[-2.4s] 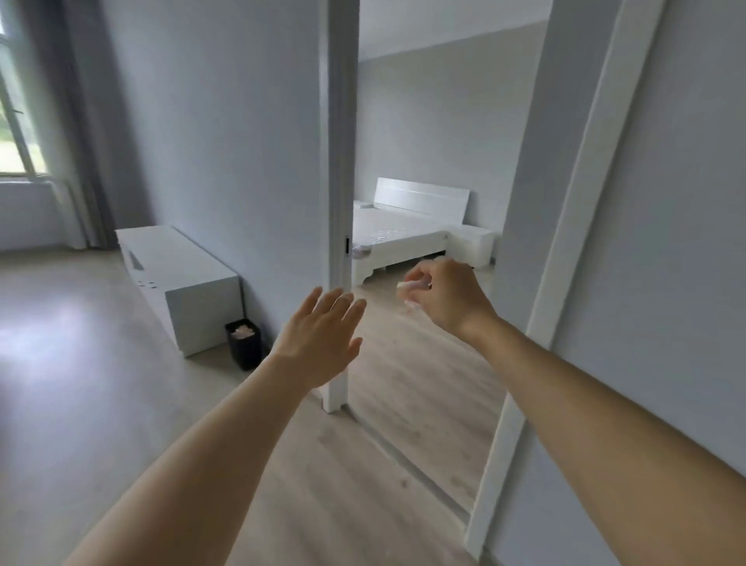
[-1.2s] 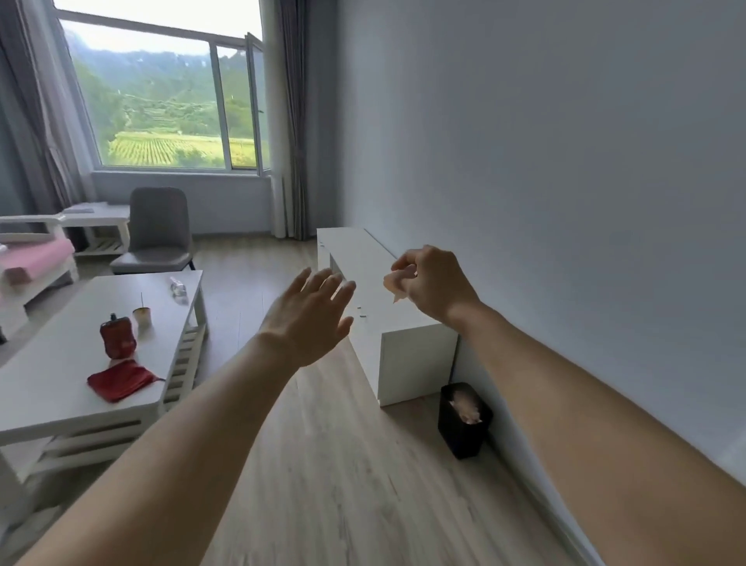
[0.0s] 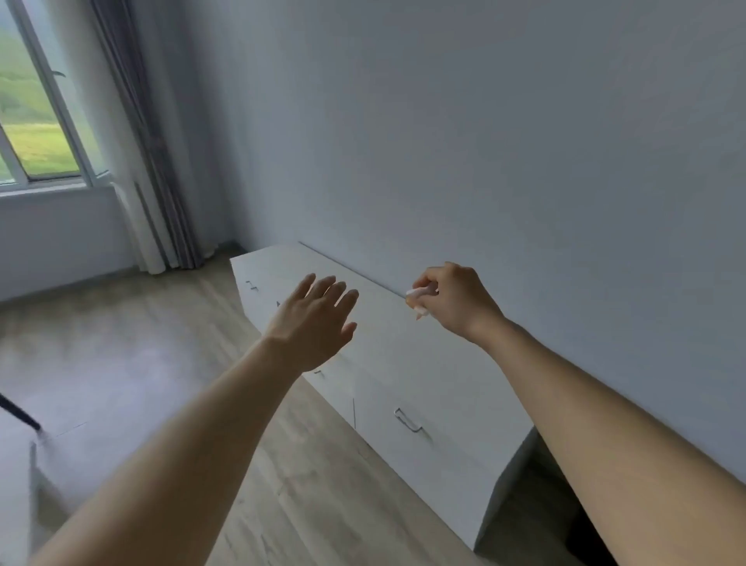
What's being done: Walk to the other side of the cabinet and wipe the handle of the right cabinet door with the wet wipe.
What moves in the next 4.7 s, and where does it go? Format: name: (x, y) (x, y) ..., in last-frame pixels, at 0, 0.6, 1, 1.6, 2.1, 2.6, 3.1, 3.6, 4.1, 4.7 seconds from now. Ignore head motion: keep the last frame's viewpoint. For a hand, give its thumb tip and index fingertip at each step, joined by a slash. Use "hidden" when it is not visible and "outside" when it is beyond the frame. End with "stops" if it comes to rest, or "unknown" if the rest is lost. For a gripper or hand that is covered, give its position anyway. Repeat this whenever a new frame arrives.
stained white wet wipe: (417, 298) (408, 280) (409, 326) (408, 423) (412, 433) (414, 433) (418, 428) stops
left hand: (361, 315)/(360, 275) (376, 274)/(383, 255) (384, 326)/(397, 314) (392, 416)/(401, 399) (401, 413)/(404, 401) stops
right hand: (418, 296)/(416, 299) (411, 276)/(405, 278) (411, 323)/(410, 324) (410, 422)/(408, 416) (416, 430)/(412, 426) (418, 431)/(414, 428) (417, 432)/(421, 427) (414, 430)/(416, 427) stops

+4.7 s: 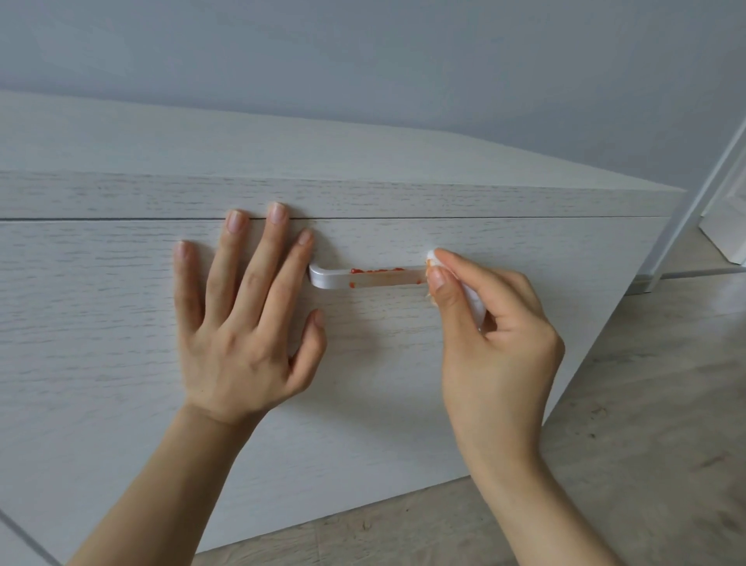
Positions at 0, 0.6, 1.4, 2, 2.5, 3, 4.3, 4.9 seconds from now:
stained white wet wipe: (435, 266) (440, 276) (417, 277) (411, 276) (440, 273) (418, 274) (383, 282) (402, 282)
left hand: (309, 294)/(293, 221) (310, 292)/(291, 220) (312, 294)/(294, 220) (312, 294)/(295, 220) (304, 292)/(294, 218) (307, 293)/(294, 220) (304, 294)/(296, 220) (292, 290)/(289, 221)
right hand: (439, 270)/(440, 249) (449, 279)/(458, 248) (417, 290)/(440, 256) (425, 278)/(418, 256) (439, 272)/(435, 247) (427, 277)/(417, 255) (397, 289)/(388, 262) (408, 290)/(406, 256)

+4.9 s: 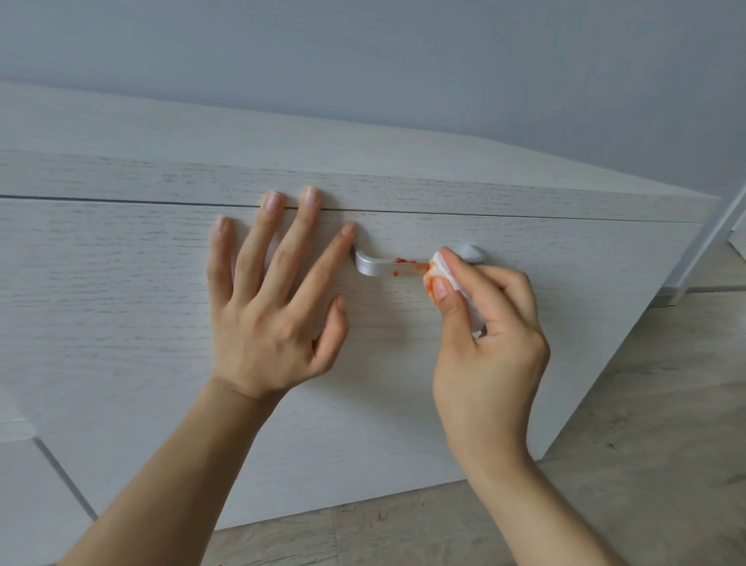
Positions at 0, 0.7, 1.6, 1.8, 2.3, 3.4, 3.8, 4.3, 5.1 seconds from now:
stained white wet wipe: (441, 274) (405, 273) (408, 271) (384, 273) (347, 309) (404, 295) (418, 294) (481, 279) (363, 306)
left hand: (337, 277)/(337, 214) (333, 277)/(336, 212) (313, 277)/(321, 210) (315, 278)/(323, 210) (313, 278)/(322, 209) (313, 277)/(322, 209) (317, 279)/(324, 212) stops
right hand: (446, 282)/(446, 250) (421, 276)/(409, 250) (412, 280)/(414, 241) (393, 284)/(387, 249) (369, 305)/(352, 280) (417, 267)/(415, 270) (433, 275)/(435, 279) (499, 262)/(498, 242) (378, 302)/(372, 284)

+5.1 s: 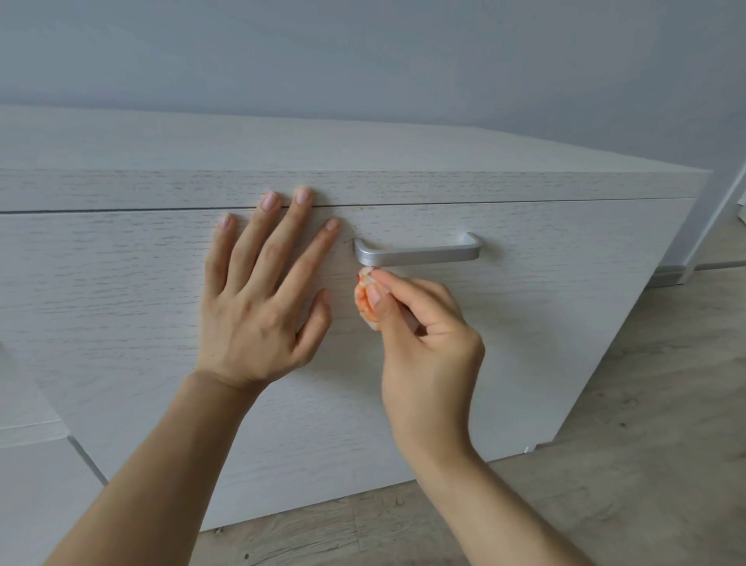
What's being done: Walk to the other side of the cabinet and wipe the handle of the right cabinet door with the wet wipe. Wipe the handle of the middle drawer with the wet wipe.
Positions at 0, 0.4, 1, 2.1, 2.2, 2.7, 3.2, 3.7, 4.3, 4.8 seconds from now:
stained white wet wipe: (366, 296) (411, 267) (240, 240) hidden hidden hidden hidden hidden outside outside
left hand: (323, 276)/(324, 209) (318, 279)/(322, 212) (180, 333)/(186, 265) unknown
right hand: (380, 292)/(373, 275) (425, 261)/(421, 240) (252, 237)/(242, 211) unknown

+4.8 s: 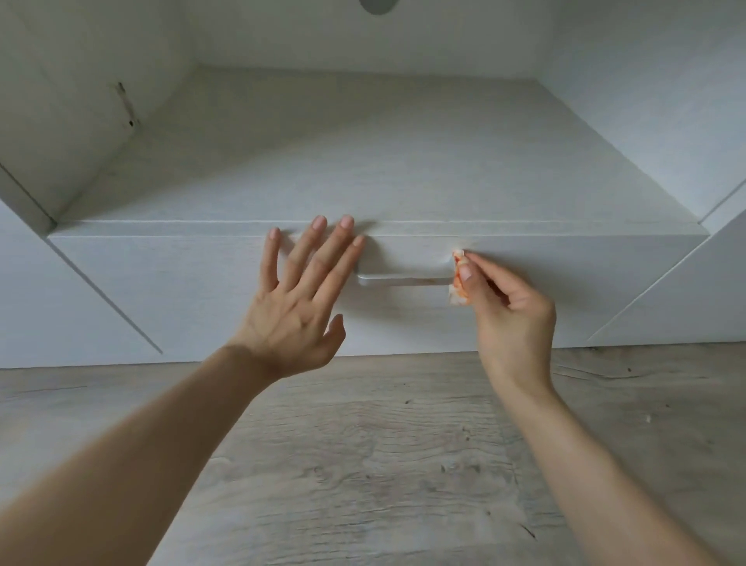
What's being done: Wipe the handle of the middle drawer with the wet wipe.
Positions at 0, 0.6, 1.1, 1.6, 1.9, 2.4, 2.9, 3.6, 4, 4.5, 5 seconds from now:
stained white wet wipe: (459, 278) (456, 283) (451, 288) (424, 294) (423, 293) (428, 293) (444, 293) (445, 304) (437, 304) (434, 298) (419, 300)
left hand: (335, 309)/(348, 228) (336, 303)/(350, 228) (337, 305)/(348, 228) (344, 300)/(347, 227) (334, 295)/(334, 223) stops
right hand: (467, 264)/(468, 245) (468, 279)/(466, 260) (463, 283)/(462, 259) (435, 292)/(441, 267) (434, 289)/(435, 266) (442, 289)/(443, 266) (455, 284)/(461, 260) (449, 289)/(451, 279) (445, 294)/(450, 280) (440, 282)/(440, 265) (420, 288)/(416, 265)

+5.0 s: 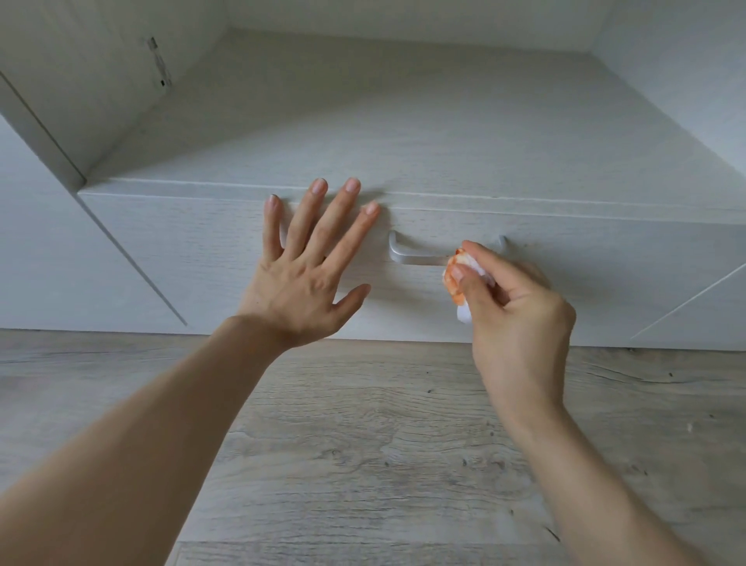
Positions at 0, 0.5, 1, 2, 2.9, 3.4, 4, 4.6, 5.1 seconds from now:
stained white wet wipe: (459, 280) (440, 286) (446, 277) (422, 278) (481, 295) (432, 272) (396, 246) (479, 277) (498, 269)
left hand: (368, 275)/(365, 194) (366, 273)/(364, 193) (367, 274)/(366, 191) (363, 277)/(364, 193) (363, 278)/(367, 193) (365, 279)/(367, 195) (348, 275)/(347, 193) (347, 279)/(346, 193) (351, 281)/(347, 193)
right hand: (462, 268)/(460, 242) (448, 265)/(451, 240) (454, 262)/(453, 242) (432, 267)/(429, 241) (495, 279)/(501, 267) (445, 255)/(440, 240) (401, 226)/(399, 208) (497, 264)/(494, 240) (514, 244)/(510, 233)

